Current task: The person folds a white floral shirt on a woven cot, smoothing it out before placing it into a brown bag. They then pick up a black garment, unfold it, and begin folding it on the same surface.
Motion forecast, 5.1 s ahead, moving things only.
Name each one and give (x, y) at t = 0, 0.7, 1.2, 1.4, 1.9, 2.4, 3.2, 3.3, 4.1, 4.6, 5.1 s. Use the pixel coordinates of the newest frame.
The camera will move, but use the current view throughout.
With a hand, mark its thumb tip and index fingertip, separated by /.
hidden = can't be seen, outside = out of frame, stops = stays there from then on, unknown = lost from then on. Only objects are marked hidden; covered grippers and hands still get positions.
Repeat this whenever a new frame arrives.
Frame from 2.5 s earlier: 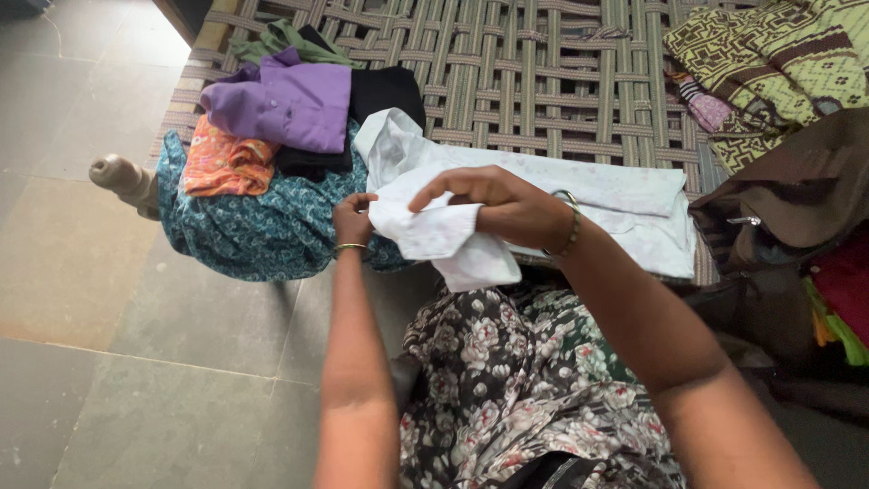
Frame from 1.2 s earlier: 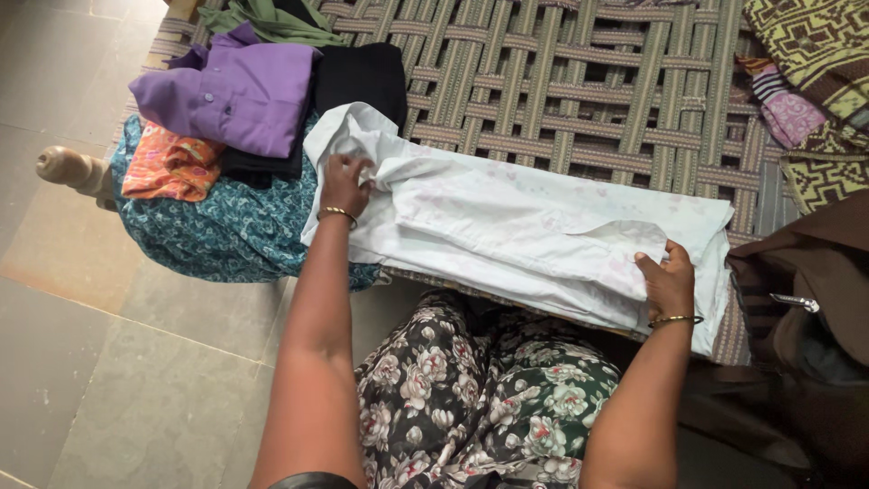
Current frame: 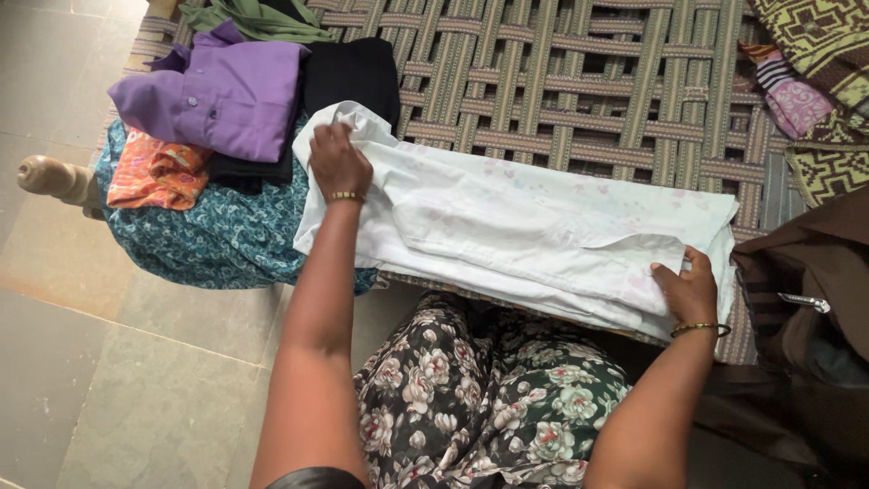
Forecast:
white floral shirt: (519, 228) (513, 232) (513, 230) (508, 229) (512, 225) (514, 227) (510, 225) (504, 227) (478, 226) (482, 227) (485, 229)
left hand: (353, 150)/(348, 134) (407, 237)/(379, 185) (364, 178)/(361, 169) (356, 166)/(357, 161) (365, 165)/(348, 153) (419, 198)/(397, 158) (455, 227)/(433, 192) (455, 230)/(433, 196) stops
right hand: (655, 266)/(679, 248) (655, 254)/(684, 219) (433, 274)/(408, 251) (431, 278)/(414, 250) (435, 276)/(416, 256) (502, 247)/(500, 224) (536, 261)/(553, 224) (538, 272)/(556, 232) (675, 266)/(688, 268) (642, 269)/(677, 250) (676, 276)/(670, 265)

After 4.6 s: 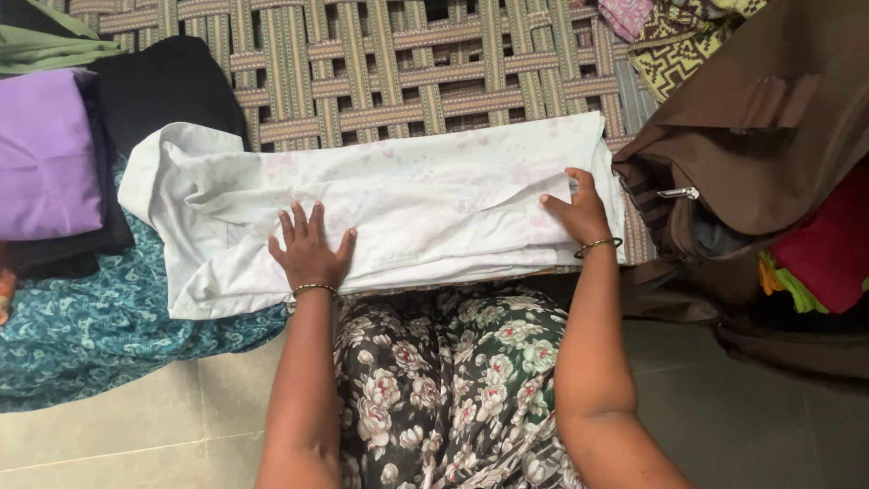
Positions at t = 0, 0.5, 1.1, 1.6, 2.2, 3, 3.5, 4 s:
left hand: (353, 233)/(318, 204) (355, 232)/(320, 204) (357, 231)/(322, 203) (355, 231)/(319, 203) (355, 231)/(319, 203) (356, 230)/(320, 202) (357, 231)/(321, 204) (457, 220)/(445, 187)
right hand: (543, 199)/(566, 170) (573, 195)/(565, 186) (512, 189)/(523, 156) (572, 182)/(609, 171) (547, 191)/(631, 175) (550, 190)/(613, 178) (554, 187)/(583, 177) (562, 187)/(578, 177)

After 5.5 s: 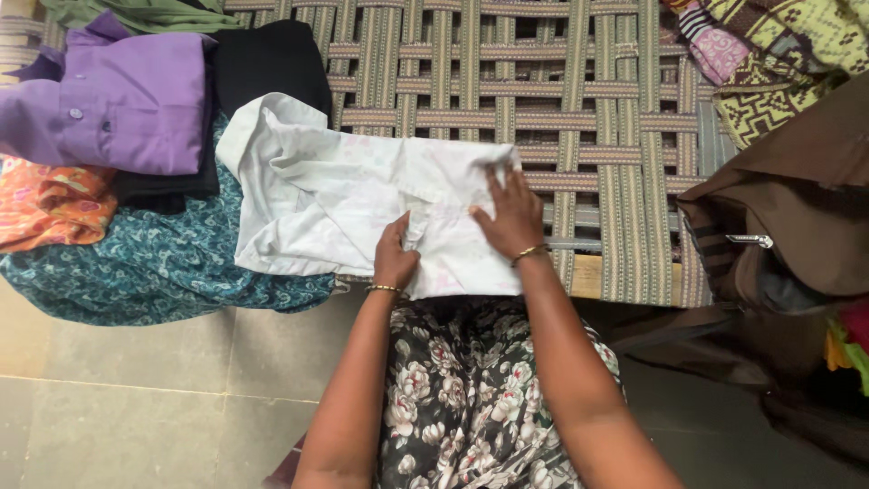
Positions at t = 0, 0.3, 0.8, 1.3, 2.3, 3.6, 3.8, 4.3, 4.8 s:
white floral shirt: (380, 208) (383, 206) (386, 211) (385, 208) (384, 205) (399, 207) (395, 205) (399, 205) (389, 200)
left hand: (414, 251)/(413, 211) (407, 230)/(396, 196) (407, 161)/(388, 141) (392, 186)/(383, 165) (390, 206)/(383, 189) (426, 281)/(425, 278) (419, 274)/(418, 276) (436, 290)/(425, 275) (537, 175)/(530, 154)
right hand: (470, 210)/(489, 165) (473, 206)/(494, 170) (515, 163)/(530, 132) (519, 164)/(531, 146) (465, 211)/(485, 158) (522, 289)/(522, 259) (531, 286)/(528, 277) (540, 247)/(562, 236) (512, 254)/(529, 232)

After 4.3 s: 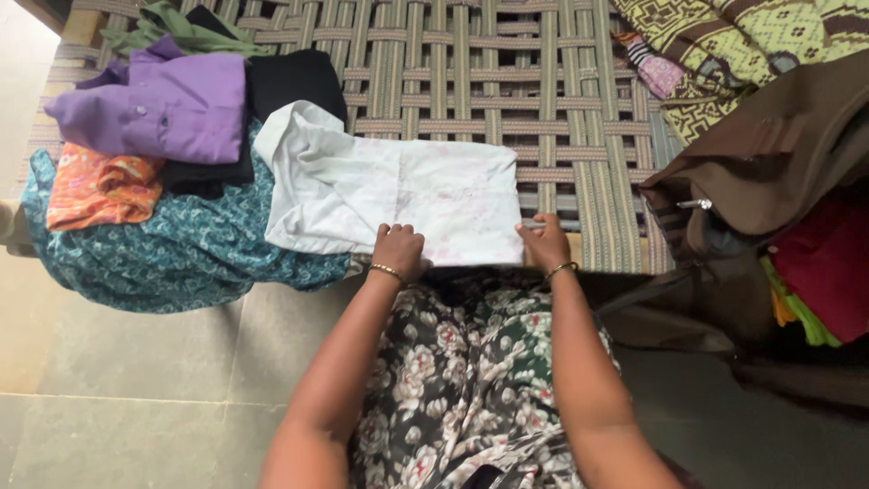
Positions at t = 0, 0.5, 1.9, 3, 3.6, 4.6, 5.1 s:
white floral shirt: (394, 194) (386, 189) (394, 189) (431, 201) (429, 204) (431, 206) (443, 197)
left hand: (428, 264)/(418, 252) (511, 167)/(504, 151) (509, 160)/(506, 137) (478, 215)/(466, 181) (324, 237)/(287, 256) (341, 177)/(306, 156) (381, 165)/(373, 160)
right hand: (518, 230)/(536, 223) (494, 235)/(508, 219) (499, 236)/(513, 221) (542, 227)/(544, 215) stops

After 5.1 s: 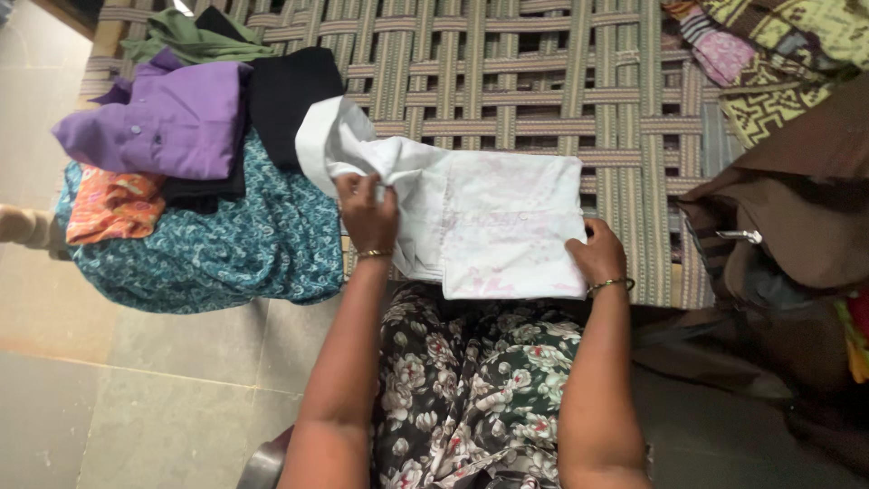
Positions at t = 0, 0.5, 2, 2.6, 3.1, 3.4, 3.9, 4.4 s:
white floral shirt: (459, 215) (519, 226) (531, 225) (518, 207) (529, 220) (529, 219) (527, 216) (529, 212)
left hand: (388, 185)/(379, 179) (558, 316)/(575, 301) (472, 233)/(448, 212) (487, 249)/(461, 240) (543, 277)/(533, 270) (556, 312)/(511, 288) (563, 296)/(556, 293) (496, 236)/(492, 227)
right hand: (570, 244)/(582, 226) (614, 219)/(600, 211) (582, 230)/(616, 226) (586, 216)/(623, 186) (579, 246)/(590, 265) (572, 256)/(584, 252) (556, 260)/(579, 232) (570, 248)/(599, 222)

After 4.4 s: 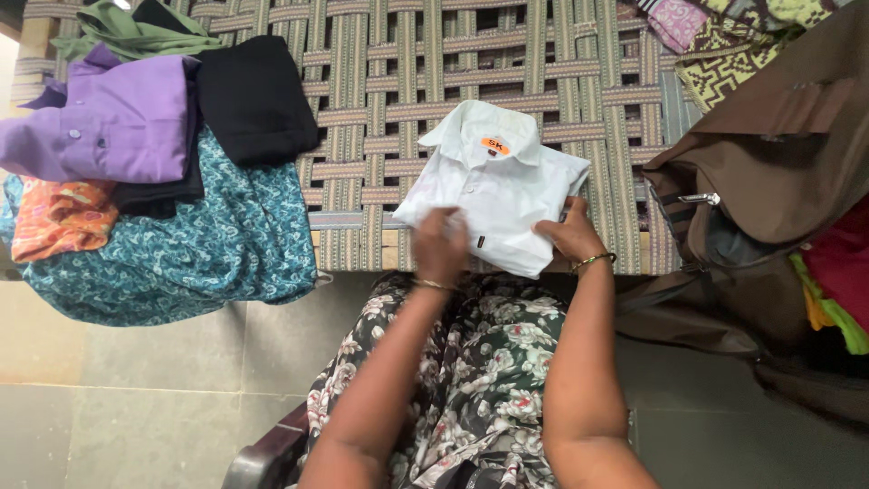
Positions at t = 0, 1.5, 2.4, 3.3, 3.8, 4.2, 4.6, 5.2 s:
white floral shirt: (493, 192) (482, 200) (483, 201) (481, 199) (484, 198) (486, 198) (487, 196) (511, 233)
left hand: (461, 218)/(456, 209) (418, 189)/(426, 173) (421, 210)/(411, 191) (425, 272)/(418, 218) (499, 240)/(496, 214) (509, 245)/(507, 202) (512, 240)/(509, 197) (484, 330)/(495, 290)
right hand: (535, 225)/(563, 197) (537, 205)/(555, 182) (539, 208)/(559, 179) (537, 212)/(546, 173) (535, 199)/(526, 185) (514, 201)/(533, 169) (517, 197)/(536, 166) (552, 255)/(587, 227)

